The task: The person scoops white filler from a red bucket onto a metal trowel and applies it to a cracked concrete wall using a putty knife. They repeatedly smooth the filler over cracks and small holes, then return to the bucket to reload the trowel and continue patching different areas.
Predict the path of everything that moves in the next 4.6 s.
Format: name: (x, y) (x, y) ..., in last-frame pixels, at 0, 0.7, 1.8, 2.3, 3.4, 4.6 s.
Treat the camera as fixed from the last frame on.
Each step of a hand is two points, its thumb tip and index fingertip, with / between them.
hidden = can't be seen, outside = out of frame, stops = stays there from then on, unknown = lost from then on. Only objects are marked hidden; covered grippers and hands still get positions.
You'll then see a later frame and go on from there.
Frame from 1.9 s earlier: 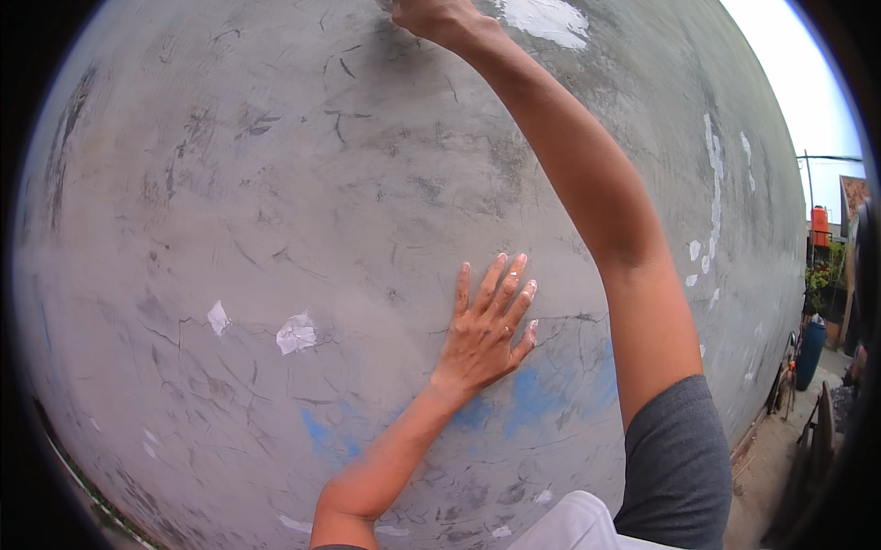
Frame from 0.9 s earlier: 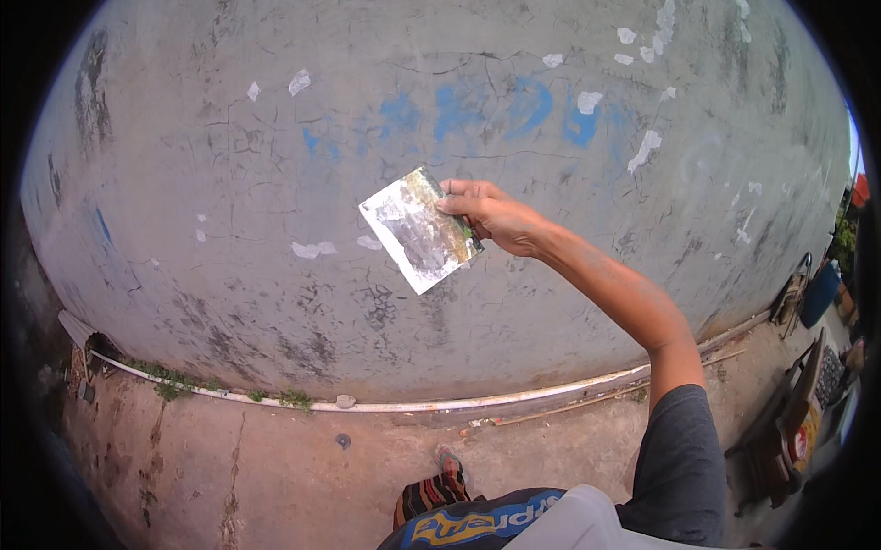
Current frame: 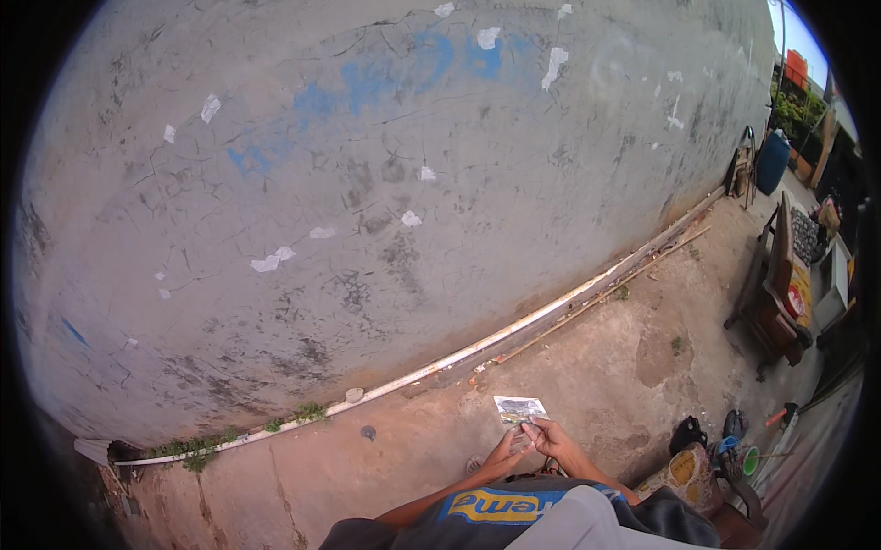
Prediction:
flat rectangular metal trowel: (520, 411) (512, 383) (698, 244) (674, 248) (732, 227) (759, 248)
red bucket of white filler: hidden hidden (794, 303) (794, 303) (794, 303) (781, 323)
left hand: (529, 447)/(524, 429) (510, 382)/(508, 384) (696, 242)/(695, 250) (675, 249)/(675, 255) (735, 223)/(730, 228) (762, 245)/(757, 250)
right hand: (532, 418)/(529, 415) (758, 412)/(751, 421) unknown

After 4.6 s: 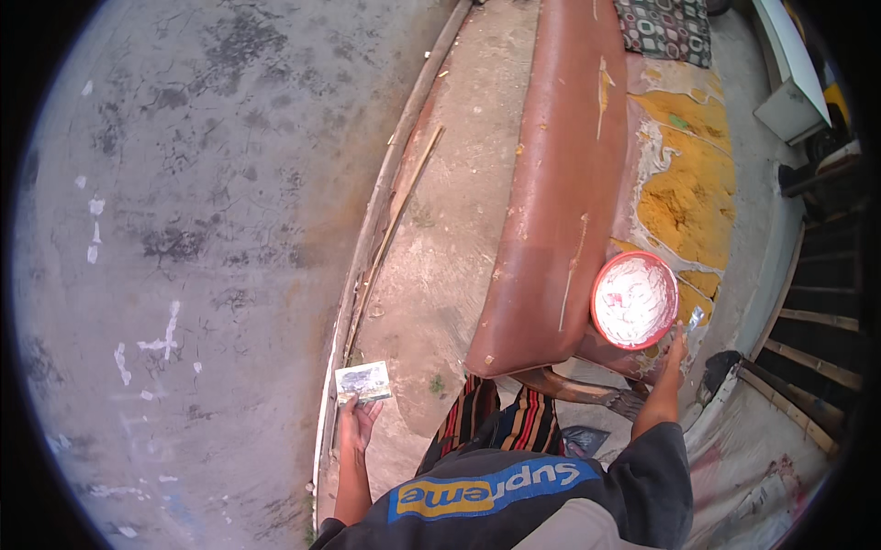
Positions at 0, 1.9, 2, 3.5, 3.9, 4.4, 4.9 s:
flat rectangular metal trowel: (363, 382) (361, 519) (362, 519) outside outside (363, 539) outside
narrow putty knife: (691, 326) (271, 449) (271, 451) (310, 537) outside outside outside
red bucket of white filler: (635, 300) (294, 477) (294, 478) (329, 547) outside outside outside
left hand: (356, 392)/(364, 384) (365, 522)/(363, 519) (366, 521)/(365, 519) outside outside (356, 542)/(361, 537) outside
right hand: (679, 322)/(675, 330) (280, 451)/(284, 450) (280, 453)/(284, 451) (315, 535)/(311, 531) outside outside outside

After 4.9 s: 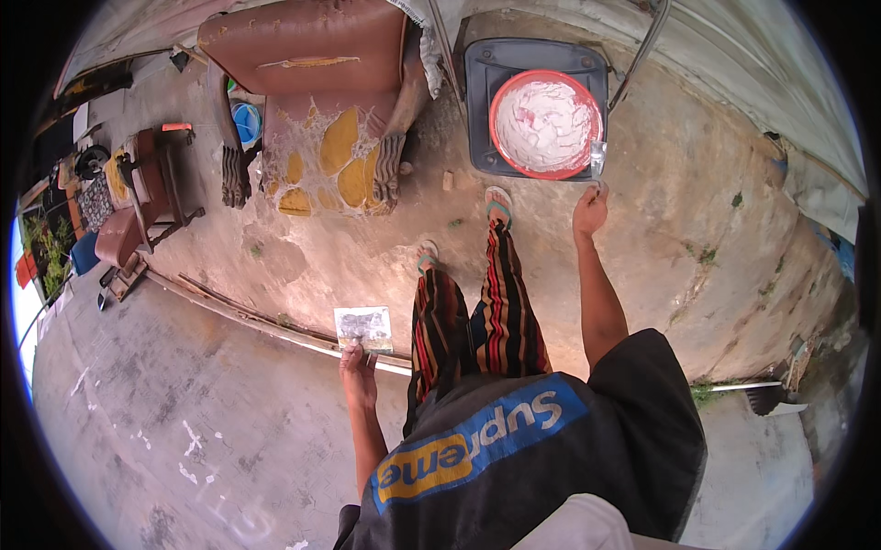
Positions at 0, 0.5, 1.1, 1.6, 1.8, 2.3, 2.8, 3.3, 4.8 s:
flat rectangular metal trowel: (363, 329) (385, 331) (392, 335) (401, 339) (399, 341) (399, 332) (365, 412) (410, 453) (456, 466)
narrow putty knife: (597, 168) (553, 142) (545, 172) (541, 171) (534, 172) (536, 153) (303, 307) (327, 440) outside
left hand: (357, 347)/(354, 339) (377, 347)/(376, 347) (386, 351)/(380, 347) (393, 355)/(384, 350) (391, 357)/(383, 351) (391, 350)/(379, 357) (375, 420)/(372, 417) (422, 458)/(420, 454) (468, 460)/(464, 459)
right hand: (586, 182)/(592, 183) (552, 155)/(548, 151) (558, 160)/(556, 159) (554, 170)/(553, 165) (545, 173)/(541, 167) (546, 146)/(542, 156) (305, 299)/(310, 302) (325, 431)/(332, 434) outside

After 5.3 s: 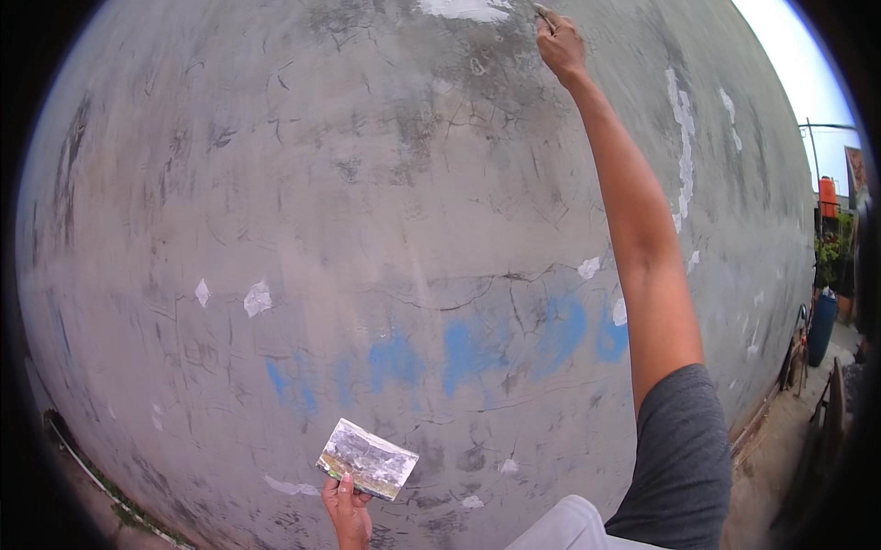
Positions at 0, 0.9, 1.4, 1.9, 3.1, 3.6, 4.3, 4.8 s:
flat rectangular metal trowel: (368, 459) (382, 371) (384, 371) (390, 366) (377, 367) (382, 365) stops
narrow putty knife: (545, 18) outside (521, 8) outside (502, 83) (496, 80) (483, 96) (481, 94)
left hand: (346, 478)/(347, 466) (352, 387)/(359, 382) (355, 387)/(363, 382) (359, 382)/(368, 379) (354, 380)/(364, 378) (358, 378)/(369, 382) stops
right hand: (540, 19)/(539, 10) (549, 3)/outside (563, 16)/(543, 10) outside (530, 94)/(517, 81) (517, 92)/(508, 82) (506, 115)/(495, 97) (501, 102)/(491, 91)

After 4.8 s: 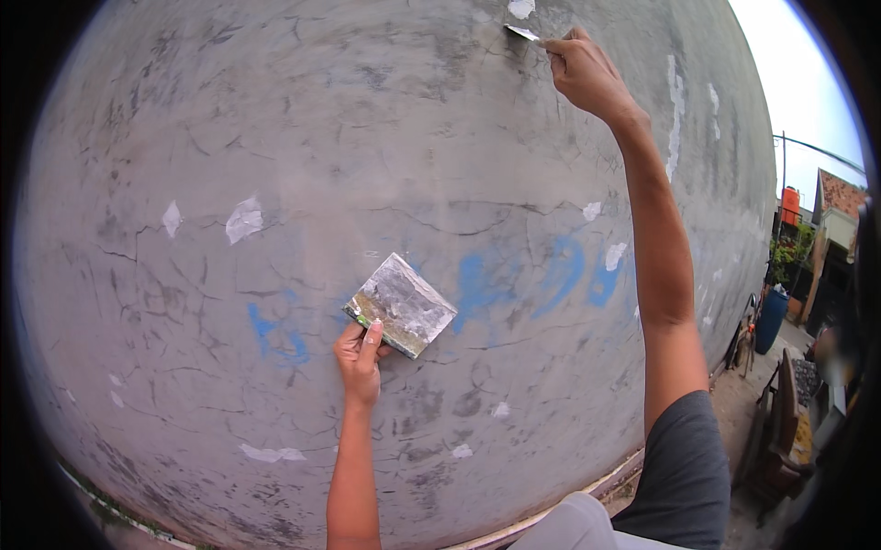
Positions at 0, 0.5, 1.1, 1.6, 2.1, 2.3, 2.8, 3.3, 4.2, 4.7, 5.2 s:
flat rectangular metal trowel: (401, 305) (399, 306) (397, 304) (401, 304) (383, 309) (378, 309) (377, 311) (378, 310) (384, 311) stops
narrow putty knife: (531, 37) (540, 22) (521, 36) (546, 3) (556, 11) (587, 8) (584, 3) (571, 4) (598, 29) (585, 32) (583, 12)
left hand: (374, 322)/(382, 318) (374, 325)/(382, 320) (376, 323)/(385, 318) (374, 322)/(383, 319) (353, 329)/(359, 324) (353, 328)/(357, 320) (353, 331)/(355, 320) (353, 333)/(356, 323) (356, 332)/(363, 325) (359, 332)/(367, 328) (363, 335)/(370, 327)
right hand: (553, 50)/(540, 37) (565, 34)/(555, 29) (532, 60)/(525, 48) (591, 15)/(556, 1) (608, 21)/(574, 12) (628, 19)/(598, 7) (625, 17)/(593, 4) (619, 12)/(589, 5) (618, 57)/(603, 37) (624, 43)/(608, 30) (614, 26)/(601, 13)

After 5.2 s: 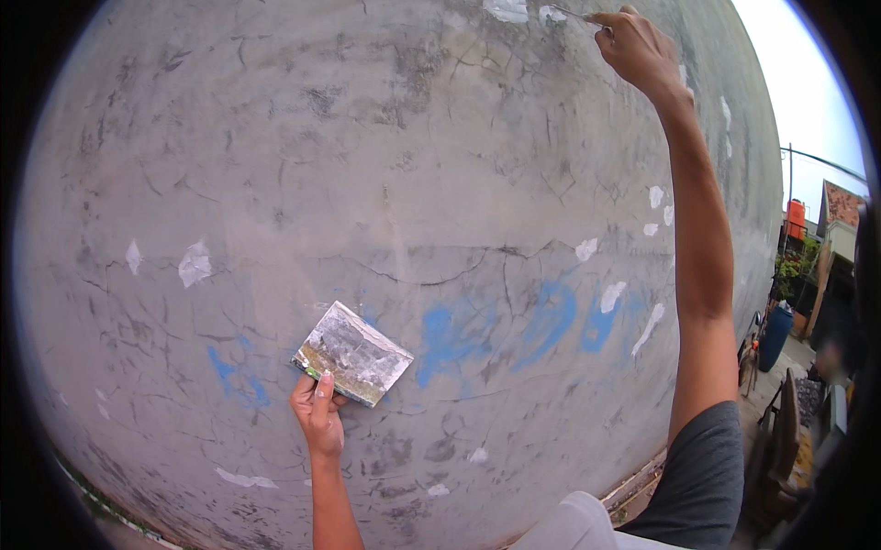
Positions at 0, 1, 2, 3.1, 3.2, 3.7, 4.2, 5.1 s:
flat rectangular metal trowel: (352, 353) (359, 352) (348, 352) (399, 547) (400, 546) (406, 542) (407, 544) outside
narrow putty knife: (574, 15) (566, 11) (562, 373) outside outside outside (475, 537) outside
left hand: (323, 377)/(332, 367) (332, 372)/(341, 366) (318, 366)/(328, 363) outside/(382, 549) outside/(381, 549) outside/(387, 548) outside/(386, 543) outside
right hand: (609, 30)/(594, 15) (589, 21)/(587, 16) (596, 390)/(584, 375) outside/(518, 548) outside outside outside/(492, 538) outside/(500, 549)

